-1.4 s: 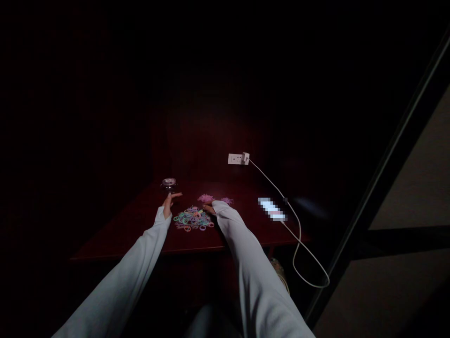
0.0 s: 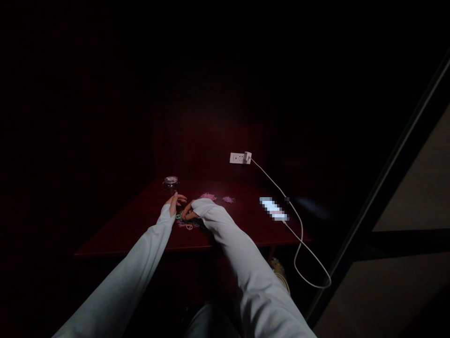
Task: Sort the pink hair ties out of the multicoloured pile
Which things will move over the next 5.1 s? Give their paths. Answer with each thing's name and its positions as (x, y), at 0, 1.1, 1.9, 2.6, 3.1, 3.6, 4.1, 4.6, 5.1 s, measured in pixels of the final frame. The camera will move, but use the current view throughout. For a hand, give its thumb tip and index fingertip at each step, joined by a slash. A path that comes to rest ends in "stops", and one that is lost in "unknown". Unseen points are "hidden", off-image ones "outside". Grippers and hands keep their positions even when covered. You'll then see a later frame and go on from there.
purple hair tie: hidden hidden hidden (197, 208) (196, 206) (207, 200) hidden hidden hidden
left hand: (177, 188)/(185, 199) (178, 189)/(186, 202) (186, 192)/(186, 204) (193, 202)/(186, 211) (193, 202)/(188, 210) (189, 198)/(189, 205) (189, 197)/(190, 205) (174, 196)/(178, 203) (177, 195)/(180, 203)
right hand: (185, 220)/(184, 222) (191, 226)/(187, 224) (193, 221)/(190, 218) (197, 214)/(196, 209) (192, 209)/(194, 209) (206, 202)/(204, 201) (214, 194)/(215, 195) (198, 204)/(198, 205) (185, 221)/(184, 222)

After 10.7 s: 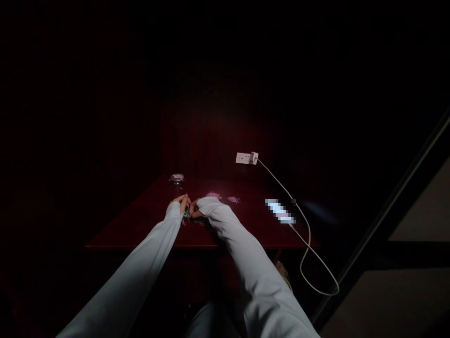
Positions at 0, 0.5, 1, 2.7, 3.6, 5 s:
left hand: (187, 194)/(189, 204) (187, 191)/(189, 203) (180, 186)/(187, 201) stops

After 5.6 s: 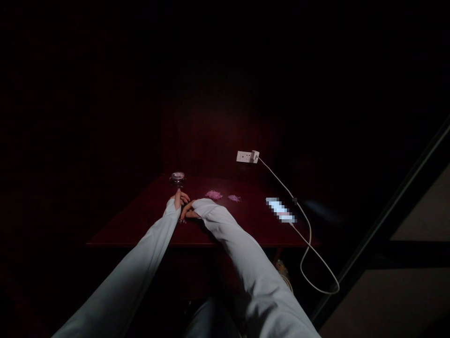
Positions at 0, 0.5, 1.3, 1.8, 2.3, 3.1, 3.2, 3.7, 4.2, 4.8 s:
purple hair tie: hidden hidden hidden hidden hidden (198, 201) (198, 201) (204, 201) (229, 196) (238, 198)
left hand: (179, 183)/(188, 199) (178, 182)/(187, 199) (180, 182)/(188, 199) (180, 183)/(188, 199) (182, 184)/(187, 198) (201, 198)/(194, 205) stops
right hand: (187, 217)/(183, 221) (188, 217)/(186, 222) (187, 222)/(188, 220) (190, 220)/(188, 219) (192, 214)/(192, 214) (195, 202)/(199, 203) (195, 202)/(199, 203) (201, 200)/(204, 202) (227, 189)/(227, 191) (241, 199)/(240, 200)

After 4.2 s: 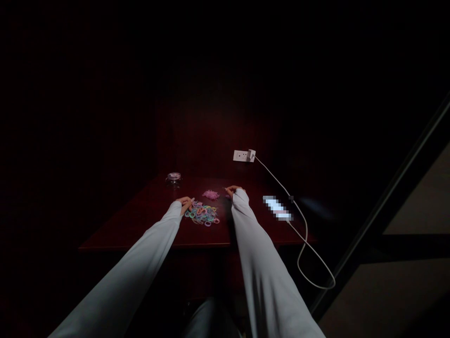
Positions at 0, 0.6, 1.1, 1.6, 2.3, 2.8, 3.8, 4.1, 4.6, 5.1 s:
purple hair tie: (226, 195) (235, 198) (234, 198) hidden hidden hidden hidden hidden hidden hidden
purple hair tie: hidden hidden hidden hidden (195, 203) (198, 201) (238, 198) (234, 198) (234, 203) (233, 198)
right hand: (225, 188)/(224, 190) (239, 198)/(237, 199) (237, 195)/(238, 196) unknown

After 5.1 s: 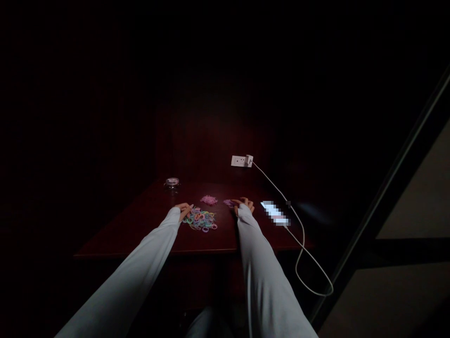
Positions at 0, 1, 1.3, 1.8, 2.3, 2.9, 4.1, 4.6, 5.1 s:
purple hair tie: hidden hidden hidden (195, 209) (195, 210) (216, 197) (234, 203) hidden hidden
right hand: (235, 207)/(231, 202) (220, 200)/(217, 200) (200, 207)/(198, 209) (190, 212)/(195, 213) (190, 214)/(195, 214) (217, 197)/(217, 200) (235, 200)/(234, 206) (223, 191)/(220, 198) (191, 207)/(196, 208)

